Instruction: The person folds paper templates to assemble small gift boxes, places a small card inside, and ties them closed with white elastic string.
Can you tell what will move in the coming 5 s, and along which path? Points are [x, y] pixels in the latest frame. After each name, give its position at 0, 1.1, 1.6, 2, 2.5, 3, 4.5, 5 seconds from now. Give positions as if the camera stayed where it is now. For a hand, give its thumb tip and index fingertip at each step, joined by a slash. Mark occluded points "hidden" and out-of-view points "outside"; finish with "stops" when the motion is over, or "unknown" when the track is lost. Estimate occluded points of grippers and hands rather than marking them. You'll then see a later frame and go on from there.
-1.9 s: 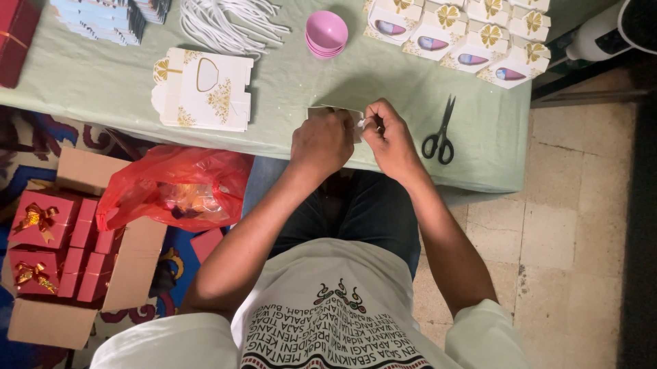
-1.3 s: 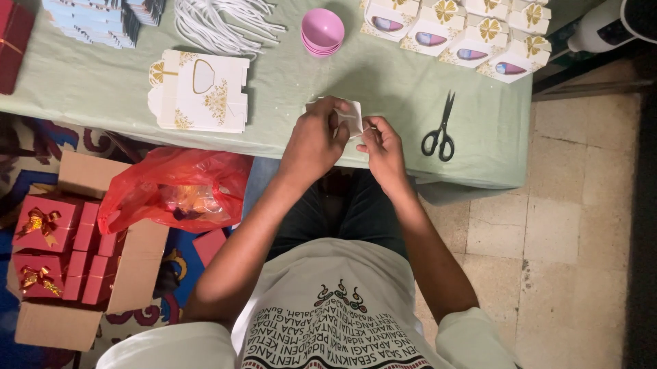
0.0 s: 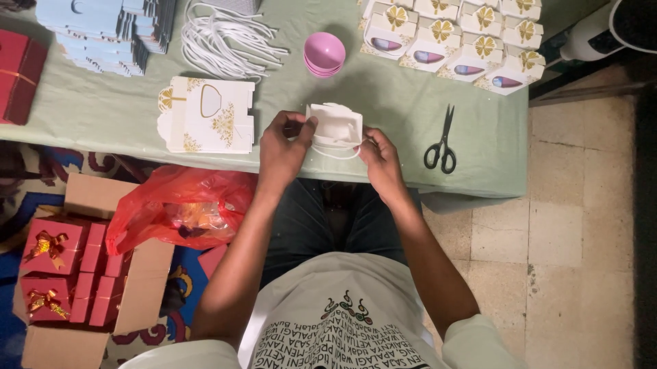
grey plastic tub of cards: [228, 4] [228, 4] [228, 4] [228, 4] outside outside outside outside
left hand: [311, 120]/[305, 123] [312, 120]/[314, 126] [286, 96]/[285, 94] outside outside outside outside outside
right hand: [361, 140]/[355, 133] [372, 124]/[368, 129] [340, 80]/[352, 61] outside outside outside [304, 12]/[300, 6] [311, 14]/[306, 11]

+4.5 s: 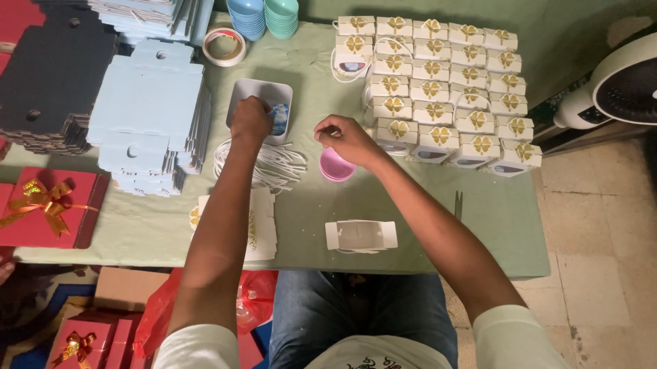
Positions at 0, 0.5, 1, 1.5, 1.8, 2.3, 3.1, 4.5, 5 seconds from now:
small pink bowl: [338, 163] [338, 163] [340, 167] [335, 158] [337, 160] [358, 167] [372, 209] [368, 220] [367, 235]
small blue and white card: hidden hidden [340, 139] [346, 149] [348, 149] [363, 172] [376, 221] [370, 228] [370, 245]
left hand: [263, 115]/[267, 111] [266, 102]/[270, 97] [335, 160]/[338, 152] [321, 163]/[317, 156] [321, 160]/[317, 156] [341, 176]/[339, 172] [352, 220]/[350, 213] [348, 229]/[357, 206] [349, 227]/[361, 207]
right hand: [319, 137]/[315, 130] [326, 140]/[320, 136] [344, 148]/[342, 148] [352, 156]/[352, 152] [354, 157]/[354, 152] [374, 174]/[368, 174] [393, 215]/[395, 202] [392, 227]/[385, 215] [387, 244]/[379, 236]

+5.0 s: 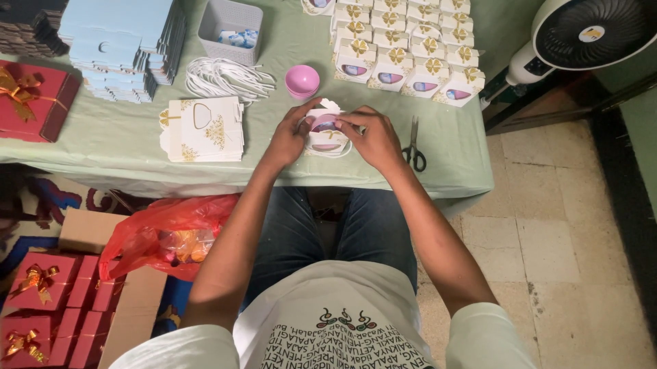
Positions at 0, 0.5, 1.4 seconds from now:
left hand: [309, 118]/[320, 98] [314, 120]/[289, 108] [314, 124]/[311, 119]
right hand: [342, 123]/[335, 116] [349, 126]/[366, 118] [346, 131]/[345, 123]

